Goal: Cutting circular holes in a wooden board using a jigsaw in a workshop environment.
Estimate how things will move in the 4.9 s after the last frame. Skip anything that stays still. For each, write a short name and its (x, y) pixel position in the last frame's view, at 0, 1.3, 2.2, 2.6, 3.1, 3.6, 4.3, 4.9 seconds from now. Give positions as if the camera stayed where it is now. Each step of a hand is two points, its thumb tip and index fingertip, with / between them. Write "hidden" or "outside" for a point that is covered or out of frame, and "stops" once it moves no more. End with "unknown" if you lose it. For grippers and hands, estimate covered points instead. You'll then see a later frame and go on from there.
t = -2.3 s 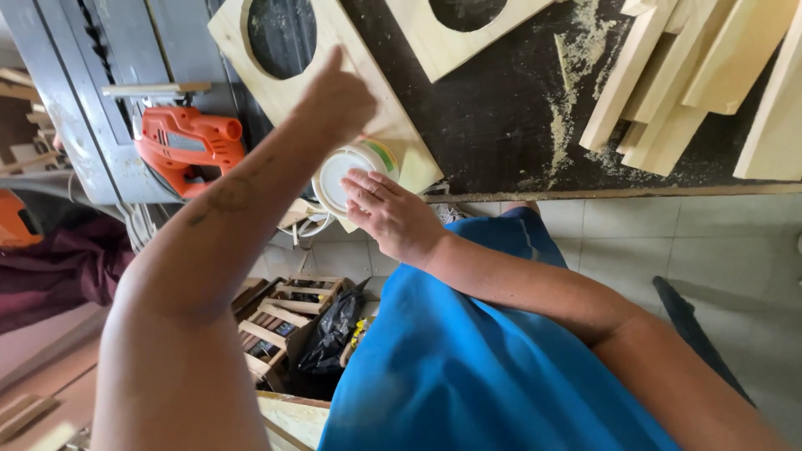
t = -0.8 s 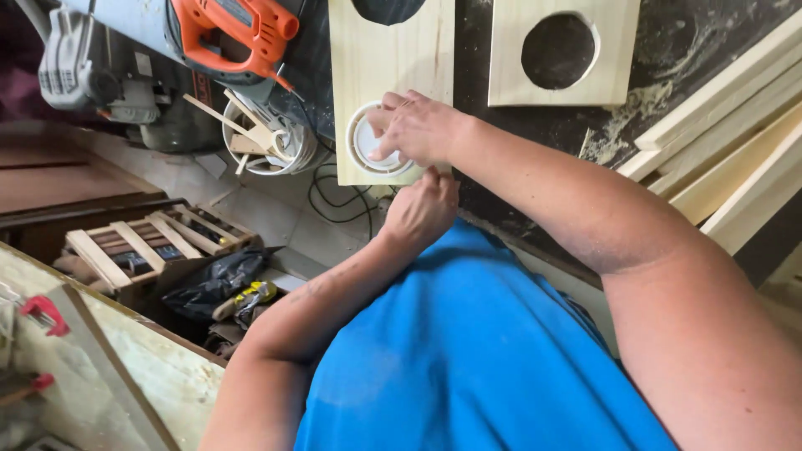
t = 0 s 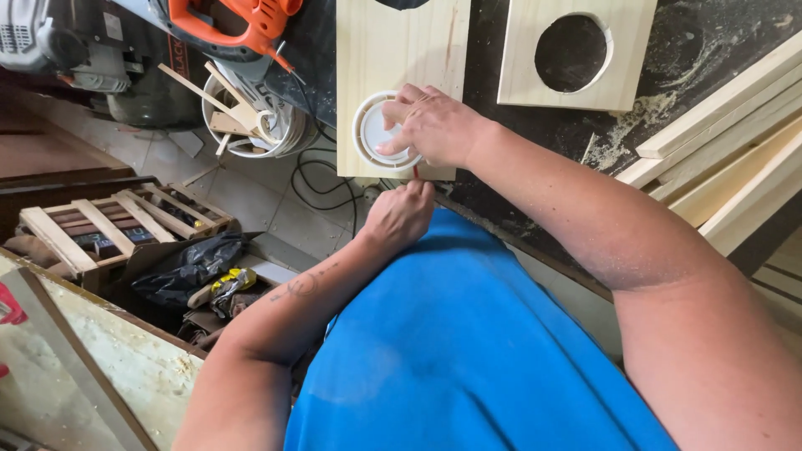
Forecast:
white can with yellow label: (388, 130) (396, 129) (398, 132) (398, 128) (397, 130) (379, 109) (399, 125) (594, 138)
red pencil: (415, 174) (350, 153) (335, 152) (352, 115) hidden hidden (360, 10) (511, 144)
left hand: (427, 204)/(424, 199) (356, 163)/(355, 161) (344, 161)/(340, 162) (354, 114)/(351, 113) (431, 87)/(418, 85) (453, 163)/(449, 153) (357, 59)/(366, 46) (495, 205)/(511, 168)
right hand: (411, 152)/(390, 154) (413, 168)/(395, 154) (411, 170)/(394, 155) (396, 166)/(387, 151) (394, 160)/(388, 146) (386, 168)/(384, 155) (396, 164)/(417, 93) (566, 164)/(639, 103)

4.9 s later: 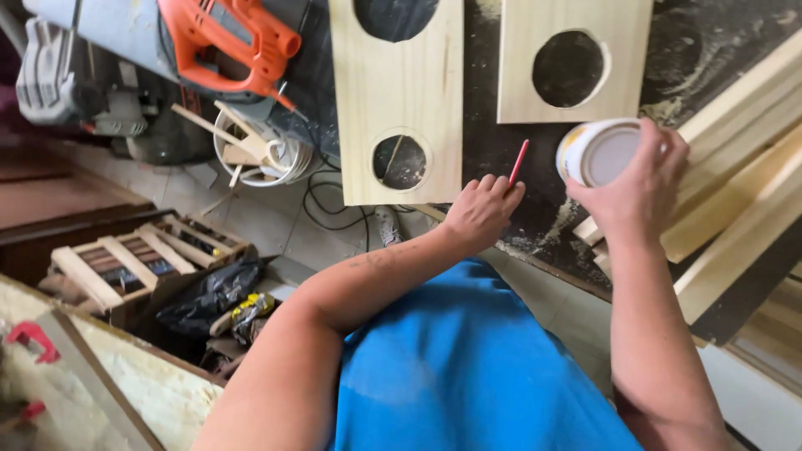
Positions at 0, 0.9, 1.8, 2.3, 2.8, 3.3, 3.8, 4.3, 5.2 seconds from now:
wide pine board with two round holes: (399, 79) (401, 86) (400, 117) (394, 136) (388, 142) (385, 137) (391, 132) (383, 140) (379, 133)
white can with yellow label: (601, 155) (591, 169) stops
orange and black jigsaw: (228, 40) (228, 40) (228, 40) (258, 99) (246, 103) (201, 127) (177, 302) (276, 284) (281, 264)
left hand: (506, 225)/(520, 188) (357, 203)/(344, 169) (269, 172)/(263, 158) (206, 102)/(214, 98) (203, 107)/(205, 105) (165, 135)/(147, 130) (224, 360)/(204, 368) (312, 333)/(304, 339) (314, 317)/(302, 331)
right hand: (575, 182)/(645, 119) (416, 239)/(453, 181) (396, 143)/(402, 98) (369, 182)/(377, 104) (367, 191)/(374, 113) (350, 140)/(362, 99) (331, 190)/(321, 167) (301, 184)/(315, 160) (310, 179)/(318, 162)

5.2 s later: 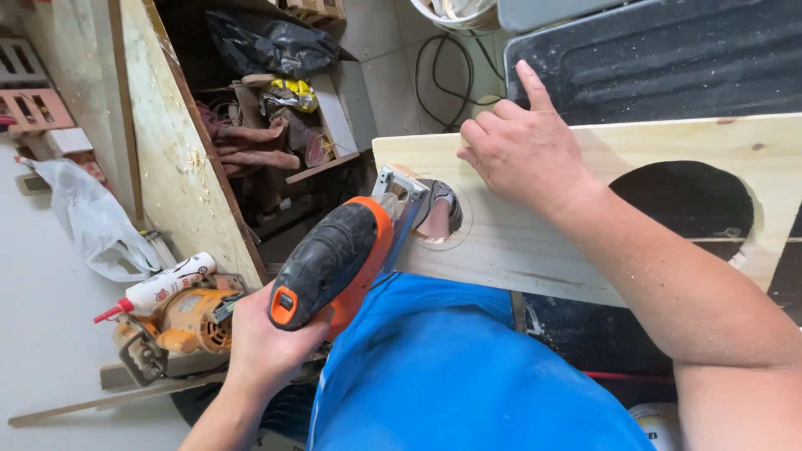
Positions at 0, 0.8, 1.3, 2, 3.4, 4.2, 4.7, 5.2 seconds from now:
orange and black jigsaw: (341, 257) (342, 252) (342, 249) (341, 244) (341, 235) (339, 231) (341, 226) (343, 222)
left hand: (321, 317)/(300, 323) (322, 310)/(298, 316) (322, 306)/(303, 307) (320, 299)/(300, 298) (304, 298)/(289, 293) (294, 295)/(294, 276) (289, 280)/(298, 268) (290, 273)/(279, 267)
right hand: (461, 149)/(488, 143) (462, 148)/(489, 144) (464, 148)/(489, 144) (464, 148)/(490, 148) (463, 150)/(490, 146) (462, 149)/(490, 148) (463, 144)/(487, 147) (498, 136)/(490, 151)

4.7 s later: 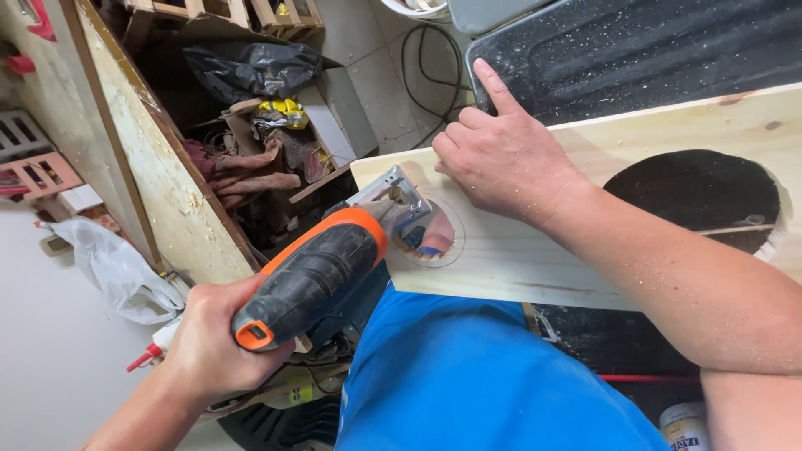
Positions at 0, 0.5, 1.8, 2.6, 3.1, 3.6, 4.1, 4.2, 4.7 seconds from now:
orange and black jigsaw: (321, 271) (321, 266) (317, 256) (315, 249) (315, 248) (318, 246) stops
left hand: (276, 334)/(284, 320) (276, 327)/(263, 324) (270, 311)/(264, 305) (264, 302)/(268, 296) (274, 300)/(275, 286) (280, 305)/(287, 277) (286, 307)/(283, 275) (274, 302)/(276, 278) (263, 293)/(266, 282)
right hand: (440, 157)/(466, 157) (475, 144)/(470, 160) (481, 188)/(493, 153) (480, 185)/(495, 154) (477, 163)/(498, 155) (476, 152)/(496, 158) (476, 148)/(498, 156) (474, 147)/(496, 155) (475, 138)/(498, 154)

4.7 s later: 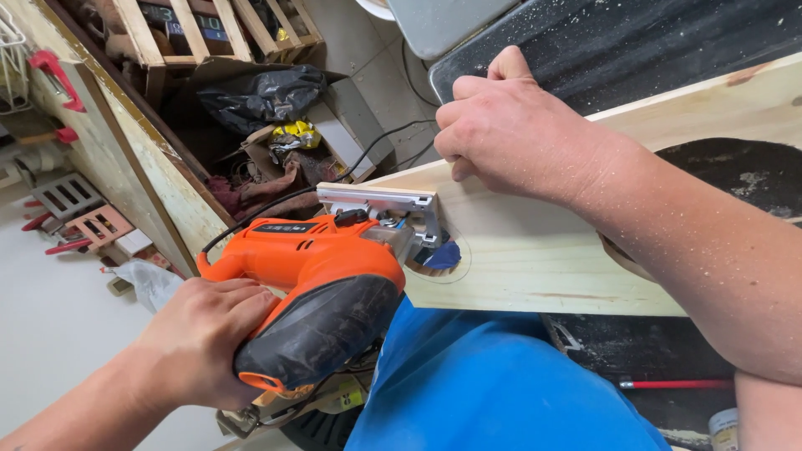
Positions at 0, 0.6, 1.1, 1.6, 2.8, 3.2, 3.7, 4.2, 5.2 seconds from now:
orange and black jigsaw: (316, 284) (317, 282) (320, 281) (324, 280) (322, 266) (323, 266) (325, 266) (327, 267) (326, 273)
right hand: (461, 156)/(486, 171) (462, 154)/(486, 172) (464, 153)/(486, 172) (469, 149)/(488, 169) (460, 154)/(482, 168) (458, 156)/(480, 167) (459, 154)/(481, 166) (460, 154)/(480, 167) (522, 186)/(526, 123)

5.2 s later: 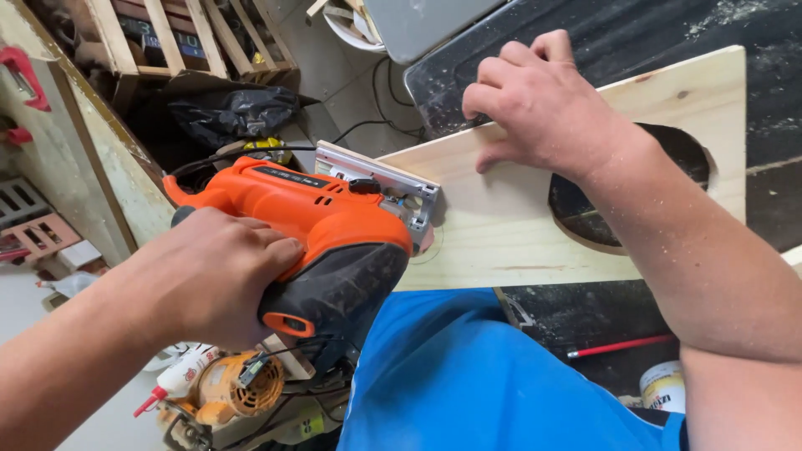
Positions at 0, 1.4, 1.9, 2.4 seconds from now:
wide pine board with two round holes: (533, 200) hidden hidden (479, 189)
orange and black jigsaw: (316, 238) (288, 242) (296, 238) (296, 231)
left hand: (264, 299)/(267, 286) (231, 286)/(232, 284) (241, 279)/(251, 275) (225, 277)/(241, 268)

